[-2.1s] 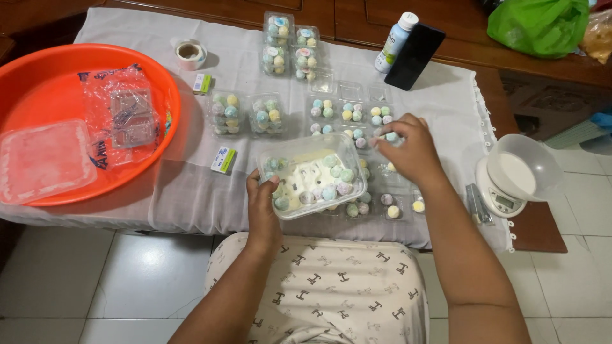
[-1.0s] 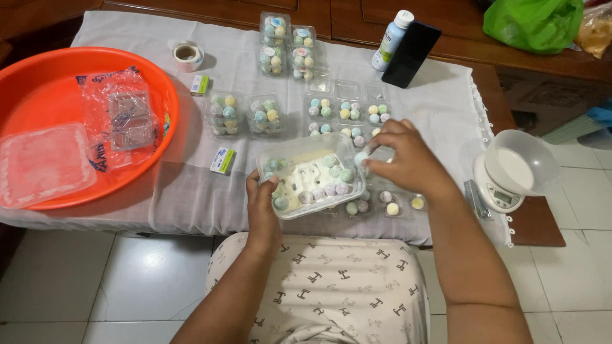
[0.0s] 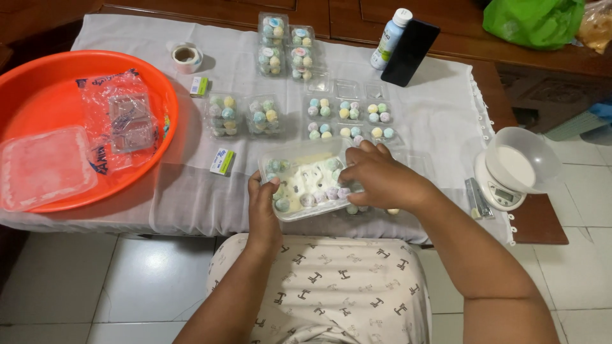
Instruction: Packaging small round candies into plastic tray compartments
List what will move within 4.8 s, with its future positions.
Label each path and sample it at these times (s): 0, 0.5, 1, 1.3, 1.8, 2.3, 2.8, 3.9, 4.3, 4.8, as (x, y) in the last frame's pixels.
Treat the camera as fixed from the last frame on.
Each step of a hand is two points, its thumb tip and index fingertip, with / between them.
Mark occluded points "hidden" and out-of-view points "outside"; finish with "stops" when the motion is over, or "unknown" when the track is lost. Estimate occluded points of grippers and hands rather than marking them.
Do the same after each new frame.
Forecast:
purple round candy: (344, 192) (352, 178) (381, 143) (391, 140) stops
green round candy: (346, 176) (346, 176) (346, 176) (346, 176) (346, 176) (348, 178) (381, 142) hidden hidden (378, 141)
purple round candy: hidden hidden (332, 191) (332, 191) (332, 191) (332, 191) (332, 191) (348, 171) (353, 164) (402, 164)
right hand: (354, 198)/(349, 186) (357, 189)/(357, 171) (388, 141)/(391, 137) (393, 140)/(398, 138) (406, 134)/(411, 124) (352, 187)/(353, 173) (379, 140)/(387, 133) (342, 175)/(349, 166) (342, 171)/(350, 158) (393, 168)/(405, 163)

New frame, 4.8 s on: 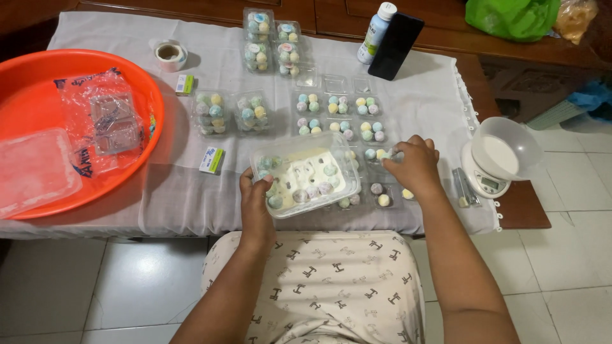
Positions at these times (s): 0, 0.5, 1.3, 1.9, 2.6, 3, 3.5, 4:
clear plastic tub with white powder: (305, 174) (305, 174) (309, 178) (310, 177) (313, 179) (314, 180) stops
purple round candy: (392, 157) (379, 164) stops
green round candy: (330, 169) (330, 169) (330, 169) (330, 169) (330, 169) (335, 181) (341, 184) (340, 182)
left hand: (266, 177)/(256, 167) (265, 177)/(257, 166) (271, 177)/(263, 166) (272, 177)/(263, 166) (275, 179)/(267, 167) (276, 179)/(267, 167) (280, 179)/(272, 167) (279, 181)/(272, 168)
right hand: (383, 161)/(394, 156) (387, 162)/(397, 155) (348, 181)/(350, 169) (361, 162)/(366, 151) (344, 185)/(348, 174) (339, 189)/(343, 177) (347, 190)/(348, 176) (345, 188)/(348, 180)

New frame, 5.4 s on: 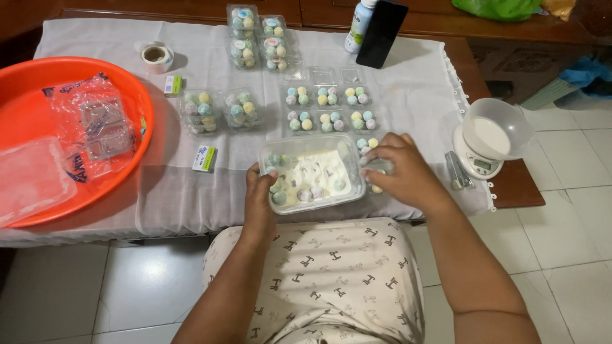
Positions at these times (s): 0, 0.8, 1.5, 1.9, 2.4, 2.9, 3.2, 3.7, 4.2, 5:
green round candy: (366, 169) (380, 174) stops
purple round candy: (317, 191) (384, 159) (409, 169) stops
green round candy: (338, 184) (338, 184) (338, 184) (338, 184) (338, 184) (338, 184) (341, 180) (342, 176) (350, 176) (410, 166)
right hand: (367, 178)/(367, 164) (386, 169)/(395, 158) (408, 175)/(420, 166) (409, 170)/(422, 162) (344, 194)/(350, 184) (349, 177)/(343, 165) (345, 191)/(343, 181) (350, 182)/(352, 171) (355, 185)/(355, 170) (410, 172)/(421, 164)

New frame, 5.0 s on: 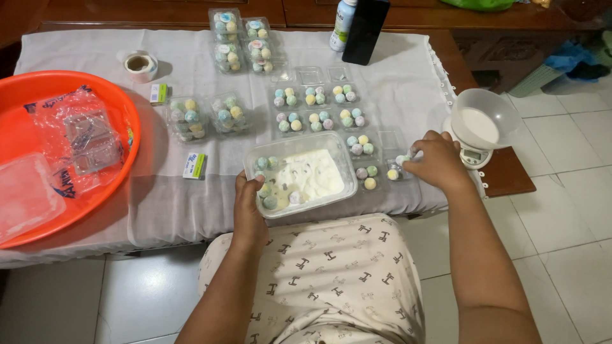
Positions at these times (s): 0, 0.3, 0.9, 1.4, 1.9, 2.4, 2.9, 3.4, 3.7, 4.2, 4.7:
green round candy: (402, 161) (400, 160) (406, 172) (401, 173) stops
green round candy: (274, 162) (274, 162) (274, 162) (274, 162) (274, 162) (274, 162) (274, 162) (283, 166) (316, 170) (328, 185) (376, 151)
left hand: (260, 175)/(255, 165) (260, 176)/(254, 166) (260, 175)/(254, 166) (260, 176)/(255, 167) (258, 175)/(252, 166) (263, 174)/(258, 165) (261, 174)/(260, 166) (263, 174)/(263, 166) (262, 174)/(261, 165) (261, 174)/(260, 166) (247, 169)/(244, 163)
right hand: (402, 167)/(414, 158) (400, 169)/(409, 160) (405, 178)/(415, 169) (414, 172)/(411, 165) (417, 168)/(416, 161) (374, 161)/(374, 146) (297, 166)/(295, 159) (304, 171)/(297, 167) (321, 173)/(319, 168) (331, 198)/(334, 189) (381, 160)/(390, 145)

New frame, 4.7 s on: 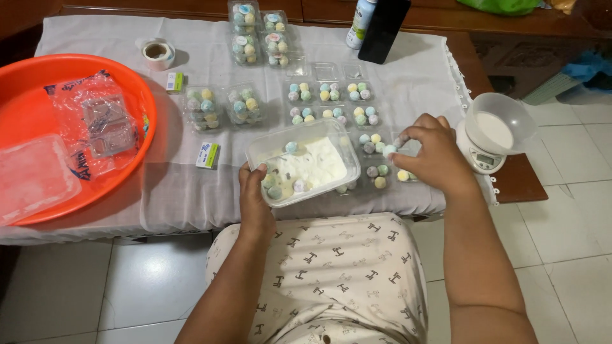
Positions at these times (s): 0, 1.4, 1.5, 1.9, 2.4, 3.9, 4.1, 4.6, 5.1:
clear plastic tub with white powder: (303, 163) (314, 174) (315, 174) (313, 170) (312, 170) (312, 168) (314, 170) (320, 166) (321, 164)
green round candy: (389, 151) hidden hidden (375, 181) (375, 181) (375, 181) hidden hidden hidden
blue round candy: (292, 147) (310, 156) (310, 157) (380, 137) (411, 163) (395, 169) stops
left hand: (261, 164)/(257, 158) (277, 169)/(273, 160) (277, 169)/(273, 161) (271, 169)/(267, 161) (270, 168)/(265, 161) (270, 167)/(264, 160) (273, 167)/(269, 160) stops
right hand: (393, 161)/(402, 147) (310, 165)/(321, 158) (308, 162)/(319, 157) (378, 144)/(389, 136) (410, 167)/(420, 162) (406, 162)/(414, 151) (355, 157)/(358, 165) (343, 149)/(354, 138) (334, 163)/(345, 164)

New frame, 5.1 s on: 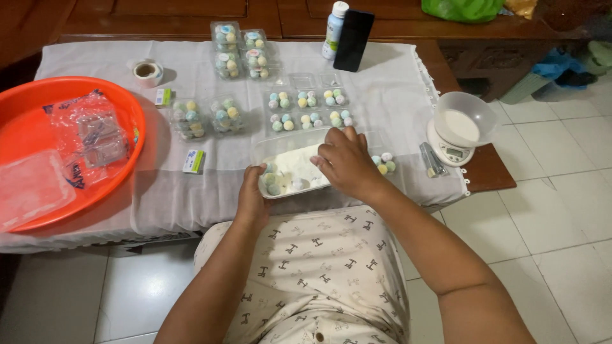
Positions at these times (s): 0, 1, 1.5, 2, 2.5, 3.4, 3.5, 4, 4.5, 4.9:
clear plastic tub with white powder: (306, 164) (240, 141) (266, 156) (267, 158) (193, 178) (168, 186) (173, 186) (183, 189) (180, 199) (198, 205)
translucent plastic lid: (28, 189) (28, 189) (28, 189) (19, 189) (17, 189) (123, 191) (136, 188) (157, 194) (186, 199) (204, 201)
left hand: (261, 165)/(260, 163) (202, 155)/(198, 147) (200, 158)/(182, 151) outside outside (128, 237)/(130, 224) (147, 240)/(147, 229) (103, 226)/(66, 218) (137, 224)/(112, 204) (158, 219)/(131, 197)
right hand: (315, 161)/(326, 162) (329, 136)/(325, 122) (308, 137)/(303, 130) (312, 141)/(307, 134) (238, 153)/(237, 151) (209, 157)/(211, 157) (216, 158)/(217, 159) (228, 159)/(220, 164) (226, 149)/(214, 159) (238, 147)/(222, 154)

